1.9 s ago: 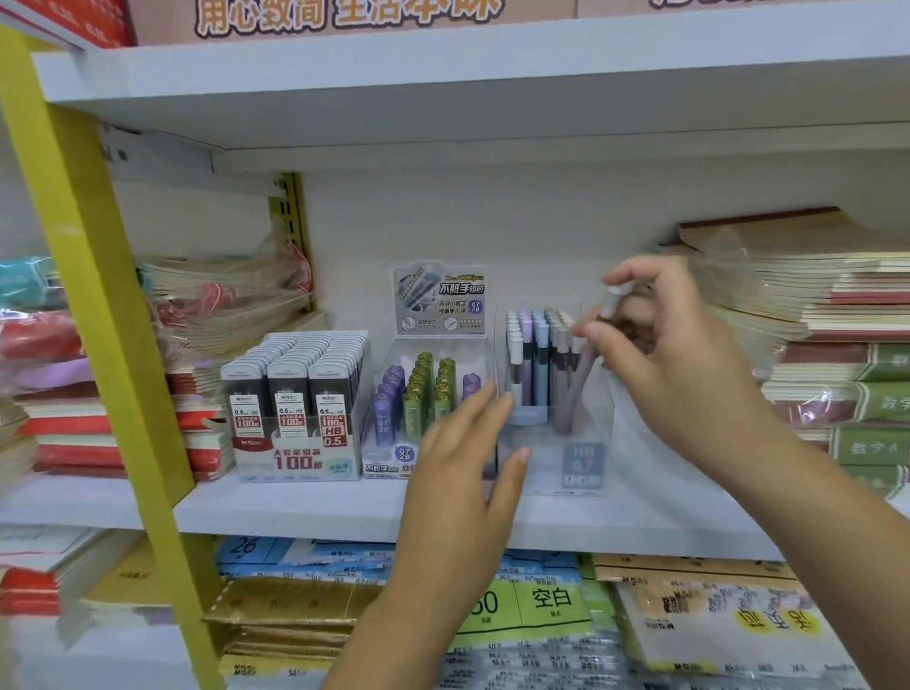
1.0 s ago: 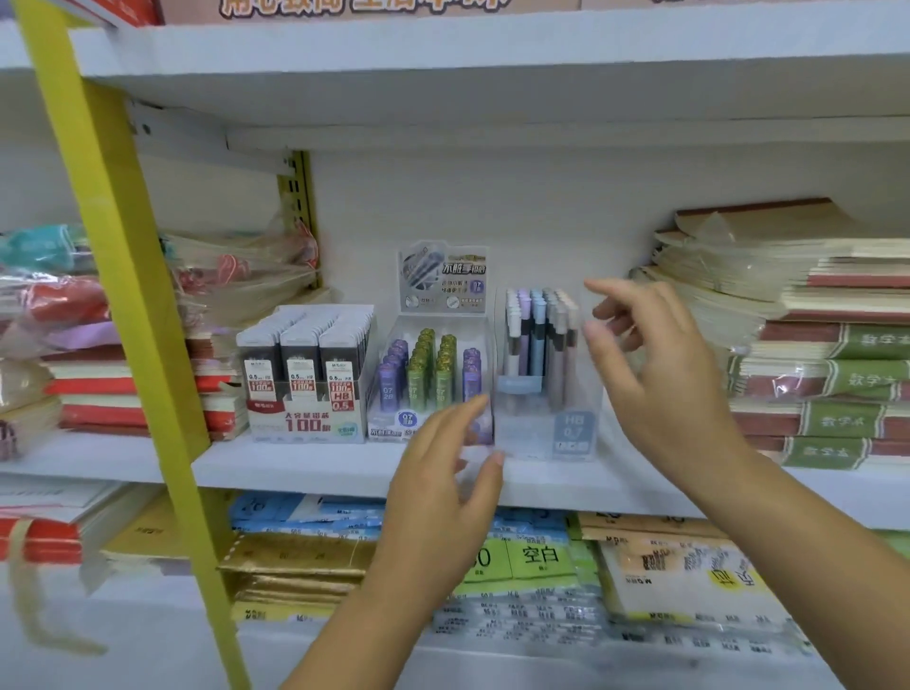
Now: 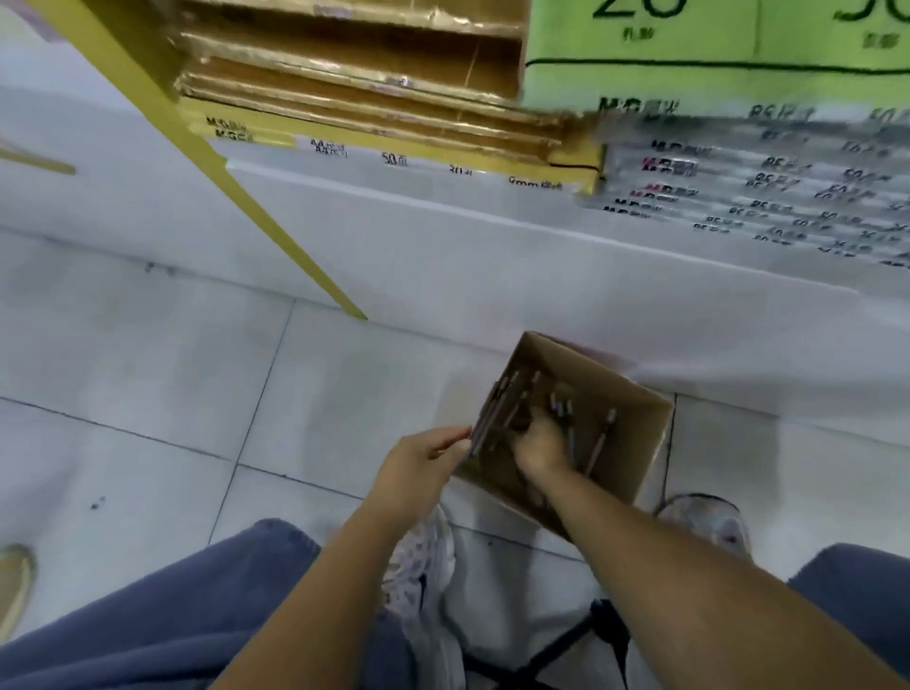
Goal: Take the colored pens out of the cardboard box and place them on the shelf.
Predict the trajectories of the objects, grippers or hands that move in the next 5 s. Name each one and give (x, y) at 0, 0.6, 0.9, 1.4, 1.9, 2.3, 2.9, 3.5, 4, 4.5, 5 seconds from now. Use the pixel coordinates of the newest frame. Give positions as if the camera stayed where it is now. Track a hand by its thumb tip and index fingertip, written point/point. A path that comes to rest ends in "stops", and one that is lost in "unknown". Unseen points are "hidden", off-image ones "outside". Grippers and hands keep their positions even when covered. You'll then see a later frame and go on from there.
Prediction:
bunch of pink and lilac pens: (500, 410) (495, 412) (501, 423) (708, 437) (665, 444) (665, 452) (680, 430) (909, 194) hidden hidden hidden
bunch of purple and blue pens: (564, 427) (564, 427) (564, 427) (564, 427) (570, 453) (567, 459) (565, 428) (652, 265) hidden hidden hidden
left hand: (464, 442)/(475, 428) (461, 445)/(475, 427) (464, 443)/(481, 427) (567, 466)/(556, 438) (582, 467)/(581, 454) (591, 474)/(585, 462) (601, 443)/(610, 439) (904, 356)/outside unknown
right hand: (506, 426)/(507, 412) (489, 415)/(491, 398) (494, 410)/(485, 416) (672, 448)/(689, 456) (632, 457)/(648, 456) (632, 459)/(645, 453) (673, 435)/(662, 453) outside/(822, 271) unknown

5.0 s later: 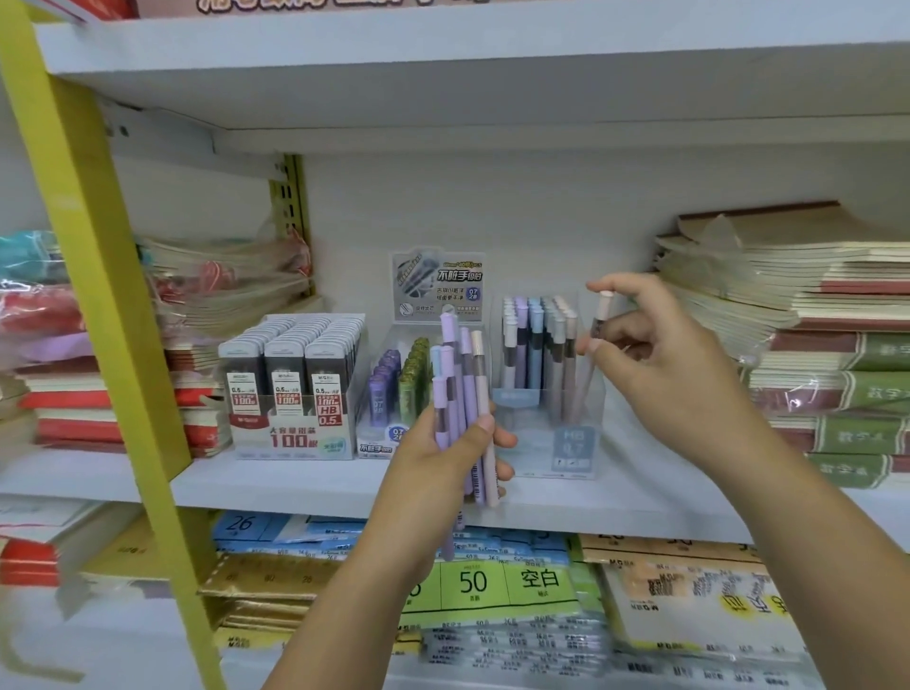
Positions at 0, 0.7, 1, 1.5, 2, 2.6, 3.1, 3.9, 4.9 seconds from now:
bunch of purple and blue pens: (459, 413) (489, 407) (489, 394) (469, 403) (471, 404) (453, 399) (427, 396) (416, 391) (426, 395)
pale pink pen: (589, 356) (578, 362) (572, 365) (572, 365) (572, 365) hidden hidden hidden hidden
pale pink pen: (483, 413) (526, 409) (600, 341) (594, 360) (579, 377) (571, 380) stops
purple pen: hidden (511, 393) (511, 394) (488, 404) (493, 409) (554, 362) (526, 350) (525, 360) (517, 355)
light blue pen: hidden hidden (499, 372) (490, 381) (482, 390) (488, 385) (455, 386) (445, 381) (549, 336)
purple pen: hidden hidden hidden hidden hidden (452, 385) (421, 379) (411, 378) (438, 389)
left hand: (482, 412)/(490, 402) (524, 415)/(534, 418) (523, 409)/(537, 398) (502, 411)/(514, 397) (508, 416)/(521, 402) (492, 408)/(500, 415) (456, 398)/(464, 412) (452, 396)/(463, 400) (460, 403)/(472, 402)
right hand: (583, 338)/(586, 282) (549, 342)/(543, 302) (627, 286)/(653, 245) (590, 327)/(597, 285) (580, 345)/(578, 321) (572, 320)/(597, 270) (529, 331)/(525, 299) (527, 310)/(525, 313) (560, 305)/(572, 279)

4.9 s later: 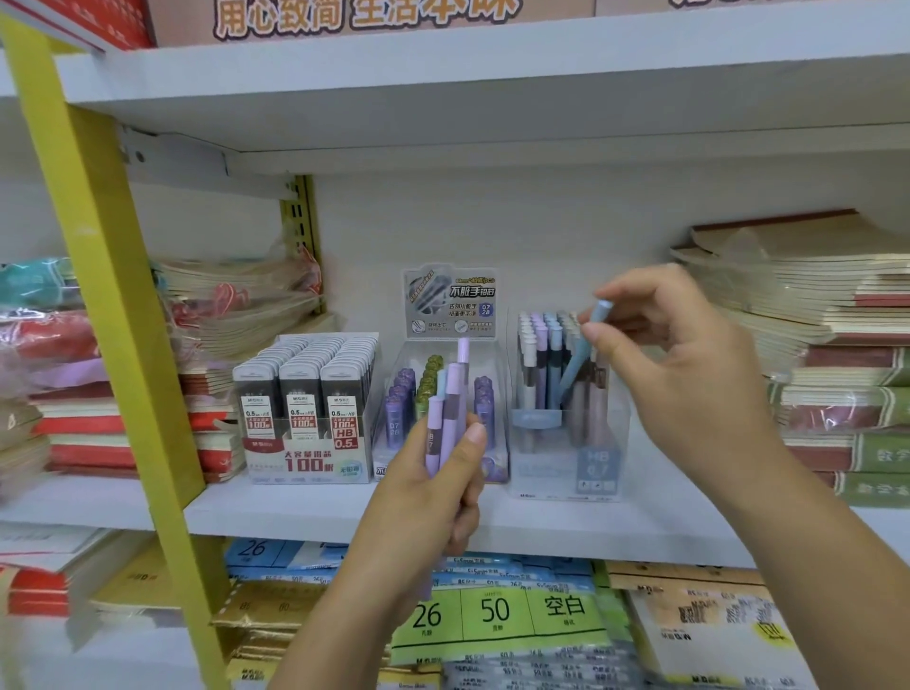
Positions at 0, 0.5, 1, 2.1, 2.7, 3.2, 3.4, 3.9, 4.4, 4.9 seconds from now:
bunch of purple and blue pens: (448, 420) (447, 422) (458, 431) (437, 431) (449, 438) (483, 447) (460, 440) (433, 440) stops
light blue pen: (577, 359) (567, 376) (552, 382) hidden hidden hidden hidden hidden hidden hidden
purple pen: (459, 413) (466, 412) (479, 423) (556, 373) (540, 379) stops
purple pen: (449, 434) (442, 438) (454, 443) (448, 435) (459, 448) (508, 448) (560, 362) (564, 364) (554, 385) (552, 382)
light blue pen: hidden hidden (443, 431) (429, 424) (445, 433) (486, 435) (468, 433) (440, 428) (441, 428) (450, 428)
purple pen: (432, 469) (426, 477) (430, 482) (426, 475) (429, 486) (465, 491) (448, 491) (424, 487) stops
left hand: (483, 428)/(494, 425) (473, 434)/(492, 416) (492, 440)/(505, 417) (469, 428)/(477, 440) (475, 431)/(504, 426) (515, 442)/(547, 438) (496, 429)/(528, 434) (468, 463)/(492, 431) (462, 429)/(477, 431) (469, 430)/(491, 433)
right hand: (583, 324)/(597, 298) (556, 350)/(571, 320) (568, 346)/(571, 300) (553, 347)/(563, 318) (555, 356)/(547, 318) (518, 366)/(512, 340) (600, 290)/(612, 255) (577, 319)/(578, 297) (553, 348)/(562, 330) (553, 347)/(562, 322)

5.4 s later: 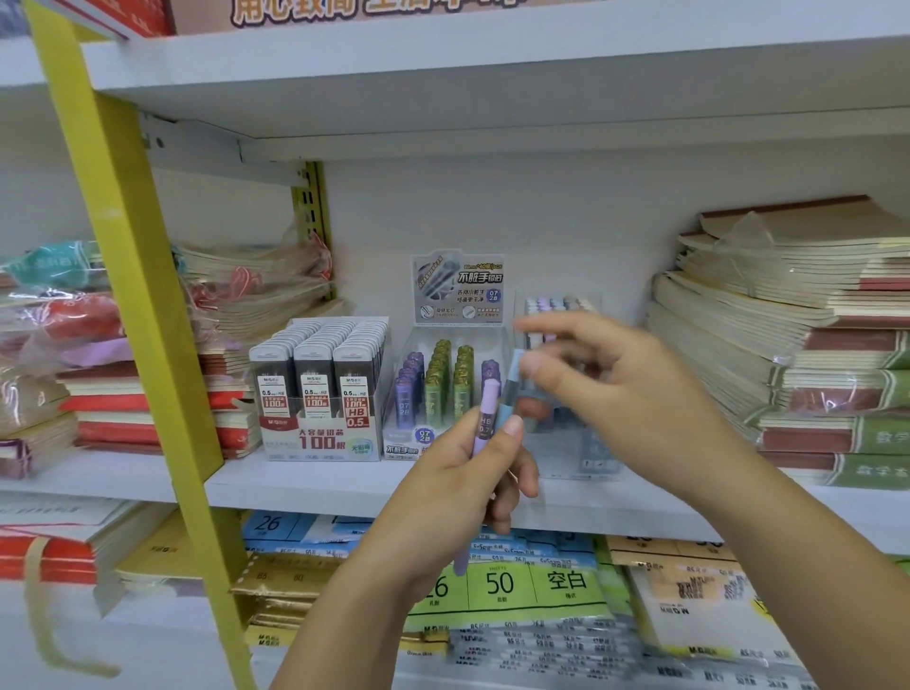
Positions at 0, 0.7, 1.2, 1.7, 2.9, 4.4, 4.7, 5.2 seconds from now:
light blue pen: (506, 405) (578, 355) (571, 365) (565, 372) stops
purple pen: (476, 469) (455, 469) (450, 471) (474, 462) (570, 364) (554, 371) stops
left hand: (521, 416)/(551, 420) (495, 422)/(511, 438) (484, 418)/(505, 442) (507, 421)/(530, 445) (529, 445)/(514, 385) (492, 443)/(474, 375) (471, 427)/(467, 360) (346, 375)/(337, 329)
right hand: (525, 358)/(507, 329) (581, 321)/(568, 290) (570, 332)/(576, 302) (558, 341)/(538, 330) (571, 331)/(574, 295) (534, 432)/(560, 327) (525, 418)/(553, 319) (403, 400)/(404, 344)

